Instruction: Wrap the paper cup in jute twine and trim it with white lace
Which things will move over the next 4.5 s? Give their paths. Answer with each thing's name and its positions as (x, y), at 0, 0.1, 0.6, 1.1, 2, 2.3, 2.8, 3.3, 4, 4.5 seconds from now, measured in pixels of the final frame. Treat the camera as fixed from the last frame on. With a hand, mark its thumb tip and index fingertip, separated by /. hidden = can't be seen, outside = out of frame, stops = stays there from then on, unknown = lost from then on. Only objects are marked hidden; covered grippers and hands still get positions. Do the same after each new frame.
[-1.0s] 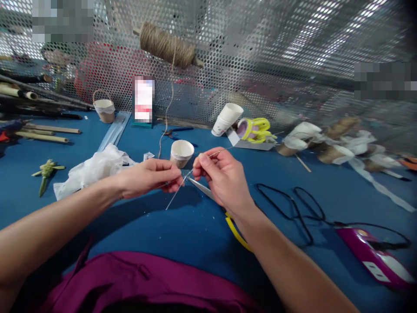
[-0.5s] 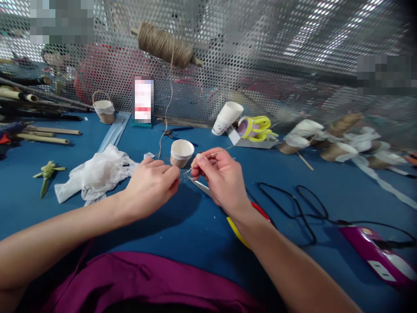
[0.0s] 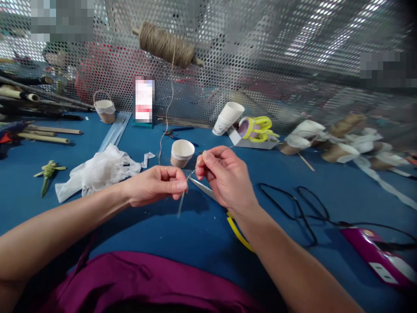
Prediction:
thin silver wire: (194, 170) (193, 169) (194, 168) (195, 169) (196, 168) (199, 166) (196, 169) (202, 162) (206, 160) (208, 159)
left hand: (190, 187)/(181, 192) (184, 186)/(175, 189) (184, 182)/(186, 189) (188, 186)/(177, 191) (183, 184)/(173, 188) (187, 172)/(185, 189) (180, 179)/(173, 186) (189, 186)/(174, 190) (188, 180)/(178, 184) (178, 180)/(171, 185)
right hand: (201, 153)/(206, 158) (199, 154)/(204, 159) (203, 151)/(208, 157) (201, 152)/(206, 158) (203, 152)/(206, 159) (209, 147)/(214, 155) (203, 151)/(208, 157) (186, 168)/(191, 171) (188, 162)/(196, 165) (185, 164)/(194, 168)

